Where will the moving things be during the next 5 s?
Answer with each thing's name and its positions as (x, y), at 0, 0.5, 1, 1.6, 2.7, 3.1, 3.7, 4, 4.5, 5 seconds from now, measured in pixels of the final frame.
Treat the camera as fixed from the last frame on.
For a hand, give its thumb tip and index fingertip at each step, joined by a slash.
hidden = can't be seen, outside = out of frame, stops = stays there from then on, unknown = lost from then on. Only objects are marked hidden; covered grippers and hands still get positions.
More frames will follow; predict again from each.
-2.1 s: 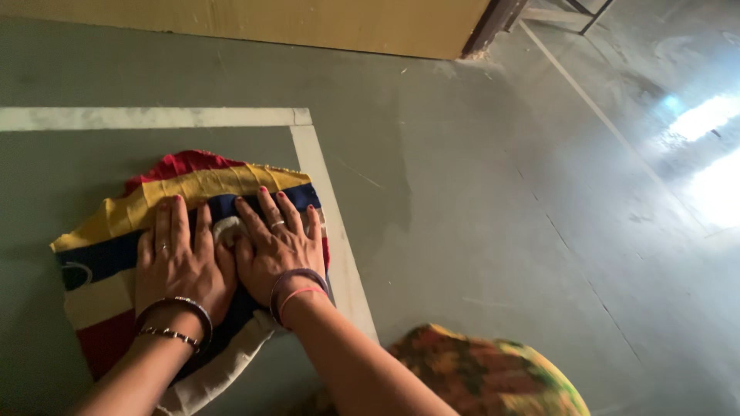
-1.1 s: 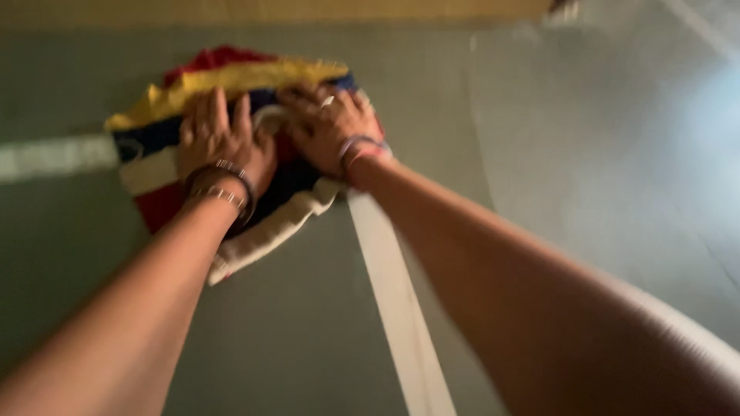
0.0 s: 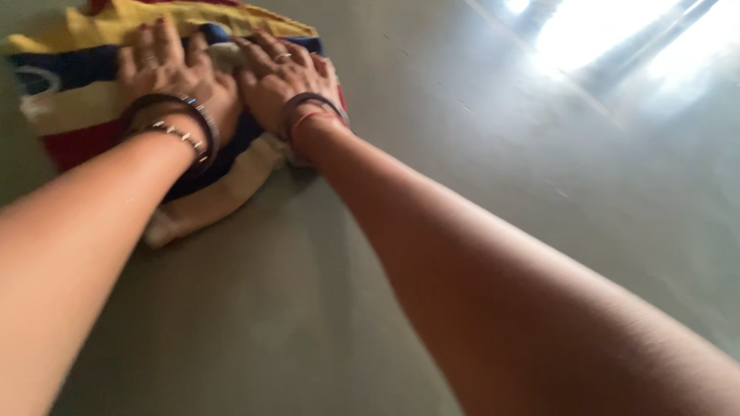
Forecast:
multicolored striped cloth: (179, 104) (185, 98) (196, 102) (188, 82) (264, 193) (248, 125) (221, 161) (255, 195) (363, 230) (369, 227)
left hand: (228, 71)/(195, 28) (216, 73)/(188, 22) (229, 89)/(204, 30) (233, 51)/(198, 5) (301, 183)/(296, 130) (278, 110)/(276, 66) (253, 146)/(244, 101) (289, 181)/(282, 132) (362, 257)/(379, 199) (406, 223)/(421, 166)
right hand: (240, 71)/(242, 34) (227, 70)/(237, 32) (241, 83)/(250, 35) (250, 53)/(254, 16) (318, 183)/(334, 134) (298, 103)/(311, 62) (262, 139)/(282, 100) (302, 180)/(323, 136) (410, 250)/(446, 212) (447, 207)/(493, 177)

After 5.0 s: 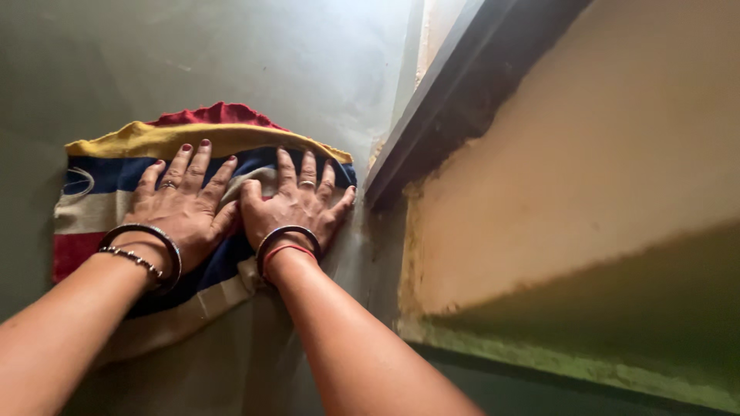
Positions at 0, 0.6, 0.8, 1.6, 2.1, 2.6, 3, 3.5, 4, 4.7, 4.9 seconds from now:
multicolored striped cloth: (199, 222) (57, 130) outside outside outside outside outside outside outside outside outside
left hand: (234, 207)/(231, 155) (98, 94)/(82, 55) (34, 50)/(17, 16) outside outside outside outside outside outside outside outside
right hand: (254, 183)/(287, 147) (100, 70)/(135, 41) (32, 30)/(67, 4) outside outside outside outside (23, 180)/(6, 158) outside outside outside

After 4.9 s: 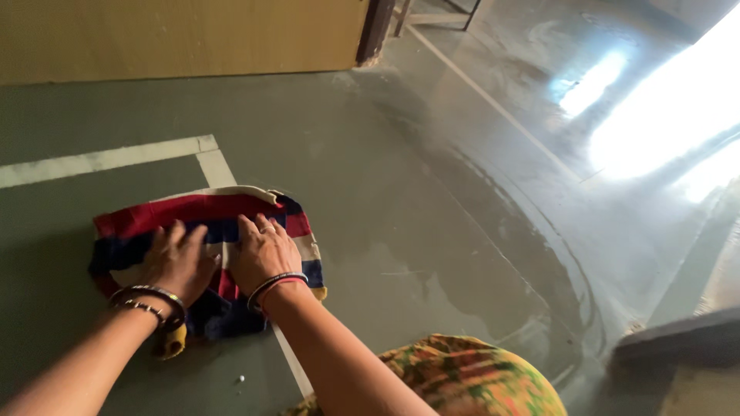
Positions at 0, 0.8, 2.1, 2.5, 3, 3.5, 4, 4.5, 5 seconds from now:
multicolored striped cloth: (208, 261) (186, 275) (179, 268) (169, 258) (163, 292) (166, 291) (119, 232) (125, 273) (128, 272)
left hand: (215, 257)/(207, 224) (183, 268)/(169, 225) (177, 227)/(147, 189) (164, 228)/(139, 189) (159, 257)/(129, 214) (168, 241)/(133, 201) (128, 184)/(97, 145) (131, 227)/(98, 186) (137, 232)/(103, 189)
right hand: (229, 246)/(239, 215) (191, 253)/(196, 213) (179, 222)/(197, 188) (162, 224)/(178, 188) (164, 257)/(175, 216) (174, 237)/(183, 199) (135, 181)/(146, 147) (133, 223)/(144, 187) (139, 224)/(146, 190)

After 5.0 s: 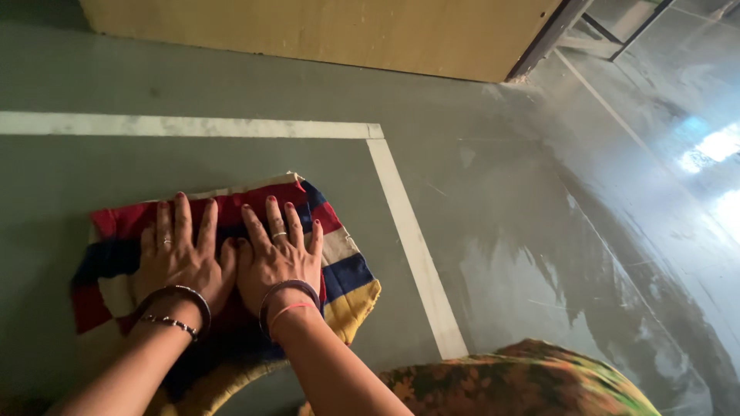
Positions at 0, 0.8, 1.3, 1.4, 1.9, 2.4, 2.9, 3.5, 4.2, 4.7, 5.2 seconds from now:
multicolored striped cloth: (220, 287) (154, 224) (172, 235) (189, 236) (189, 261) (177, 254) (104, 208) (49, 222) outside outside outside
left hand: (233, 244)/(211, 197) (147, 170)/(147, 136) (178, 183)/(138, 151) (193, 189)/(164, 153) (212, 218)/(204, 171) (178, 219)/(198, 175) (104, 164)/(104, 116) (44, 182)/(20, 133) outside outside outside
right hand: (240, 241)/(251, 205) (163, 169)/(184, 135) (181, 178)/(192, 143) (198, 183)/(215, 149) (211, 218)/(232, 189) (179, 229)/(208, 187) (102, 157)/(133, 122) (32, 178)/(52, 133) outside outside outside

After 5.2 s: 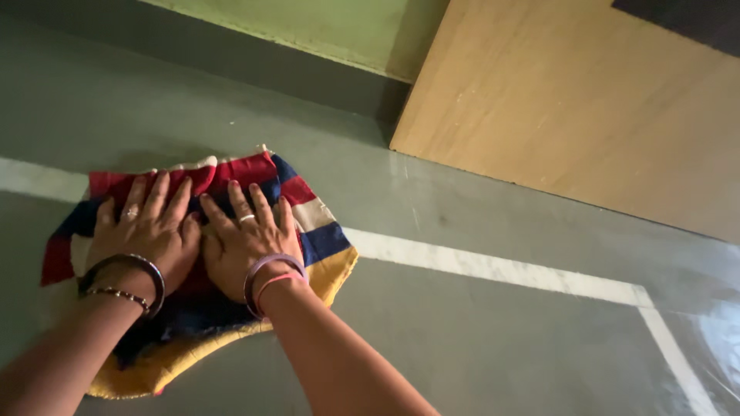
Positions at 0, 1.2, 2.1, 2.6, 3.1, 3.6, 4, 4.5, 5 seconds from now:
multicolored striped cloth: (197, 263) (210, 248) (182, 279) (214, 253) (219, 223) (221, 270) (235, 287) (254, 258) (266, 231)
left hand: (191, 220)/(184, 177) (203, 209)/(204, 175) (193, 238)/(172, 193) (215, 214)/(211, 175) (227, 181)/(213, 149) (227, 228)/(222, 192) (244, 253)/(246, 212) (263, 224)/(260, 183) (268, 186)/(270, 151)
right hand: (207, 235)/(206, 193) (223, 210)/(224, 174) (199, 265)/(200, 219) (221, 230)/(226, 194) (239, 198)/(241, 170) (237, 249)/(243, 213) (250, 277)/(255, 233) (275, 238)/(275, 200) (284, 211)/(287, 175)

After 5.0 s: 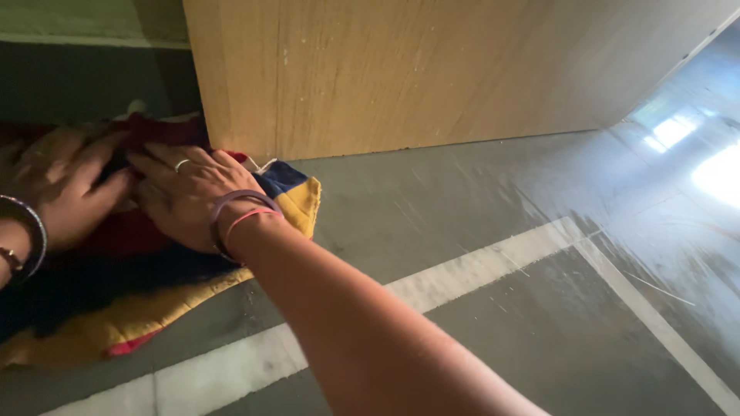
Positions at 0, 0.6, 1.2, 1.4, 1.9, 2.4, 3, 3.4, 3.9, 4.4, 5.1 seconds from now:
multicolored striped cloth: (139, 233) (148, 271) (156, 324) (152, 327) (174, 231) (160, 241) (50, 279) outside outside outside outside
left hand: (129, 177)/(119, 131) (136, 223)/(124, 175) (171, 265)/(160, 214) (162, 264)/(154, 206) (180, 183)/(159, 139) (166, 191)/(147, 146) (37, 232)/(50, 171) (5, 238)/(9, 178) (25, 187)/outside outside outside
right hand: (144, 197)/(138, 149) (145, 244)/(166, 188) (159, 291)/(176, 239) (160, 283)/(170, 227) (188, 190)/(197, 153) (172, 202)/(187, 162) (19, 241)/(60, 181) outside outside outside outside

